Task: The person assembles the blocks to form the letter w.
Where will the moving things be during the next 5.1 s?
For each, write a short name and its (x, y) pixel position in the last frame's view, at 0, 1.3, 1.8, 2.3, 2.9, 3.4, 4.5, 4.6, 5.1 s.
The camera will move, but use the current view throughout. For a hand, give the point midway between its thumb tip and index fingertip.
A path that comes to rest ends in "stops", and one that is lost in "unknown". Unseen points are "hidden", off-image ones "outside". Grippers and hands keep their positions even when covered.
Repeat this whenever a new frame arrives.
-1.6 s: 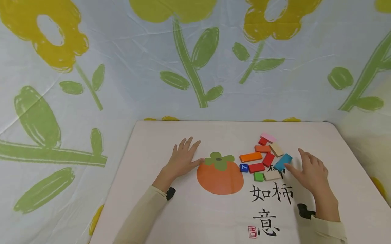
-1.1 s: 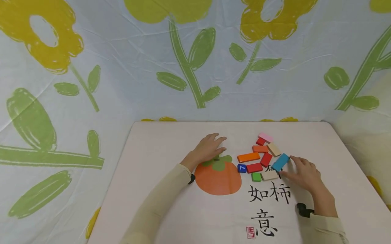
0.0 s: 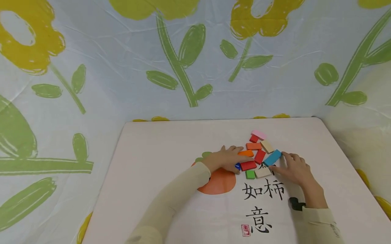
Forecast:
red rectangular block: (248, 165) (248, 165) (249, 162) (233, 154) (190, 147) (163, 150) (156, 149) stops
long light blue block: (272, 158) (272, 158) (274, 158) (263, 151) (224, 150) (197, 157) (170, 162) (170, 162) (165, 166)
left hand: (249, 167) (251, 166) (252, 164) (235, 156) (191, 149) (164, 151) (157, 150) stops
right hand: (279, 162) (278, 161) (280, 161) (268, 154) (230, 151) (201, 158) (173, 162) (172, 162) (168, 165)

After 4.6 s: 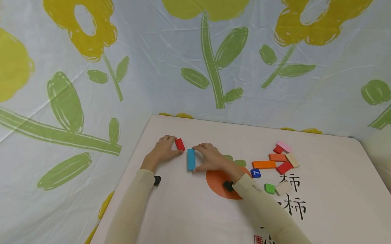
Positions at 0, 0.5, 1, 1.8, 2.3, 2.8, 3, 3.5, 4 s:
left hand: (179, 145) (178, 144) (178, 144) (178, 144) (178, 144) (178, 143) (178, 145) (181, 152) (182, 155)
right hand: (194, 160) (189, 162) (190, 161) (189, 161) (190, 161) (189, 161) (190, 161) (197, 159) (214, 158)

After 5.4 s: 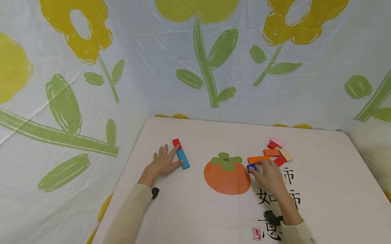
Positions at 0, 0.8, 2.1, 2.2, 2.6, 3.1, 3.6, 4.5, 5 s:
dark blue number 7 block: (251, 167) (252, 168) (221, 163) (217, 163) (204, 161) (194, 165) (192, 170) stops
right hand: (254, 168) (255, 173) (224, 165) (220, 164) (207, 164) (196, 168) (193, 171) stops

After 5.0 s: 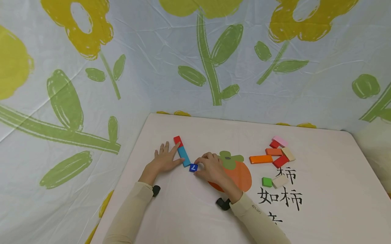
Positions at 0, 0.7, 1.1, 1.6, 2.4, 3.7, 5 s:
red rectangular block: (280, 161) (280, 161) (280, 161) (280, 161) hidden (280, 160) (269, 157)
right hand: (195, 170) (195, 170) (198, 169) (217, 166) (261, 160) (285, 164) (272, 159)

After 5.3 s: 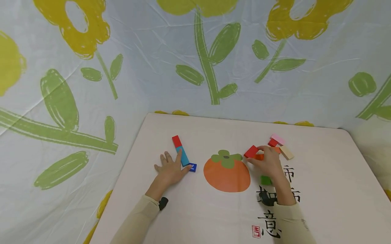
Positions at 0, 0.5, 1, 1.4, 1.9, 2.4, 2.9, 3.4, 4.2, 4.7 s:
red rectangular block: (251, 152) (227, 151) (210, 153) (203, 157) stops
right hand: (255, 155) (231, 153) (212, 155) (206, 159) (205, 162) (205, 162) (205, 162) (205, 162) (210, 158) (241, 153)

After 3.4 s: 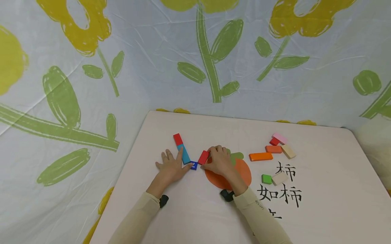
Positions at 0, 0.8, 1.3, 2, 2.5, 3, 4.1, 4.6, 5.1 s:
coral orange rectangular block: (274, 148) (274, 148) (274, 148) (274, 148) (273, 148) (272, 148) (252, 141) (235, 140) (221, 141)
left hand: (187, 157) (194, 163) unknown
right hand: (206, 161) (211, 157) (243, 151) (267, 152) (275, 151) (275, 152) (255, 142) (236, 140) (222, 142)

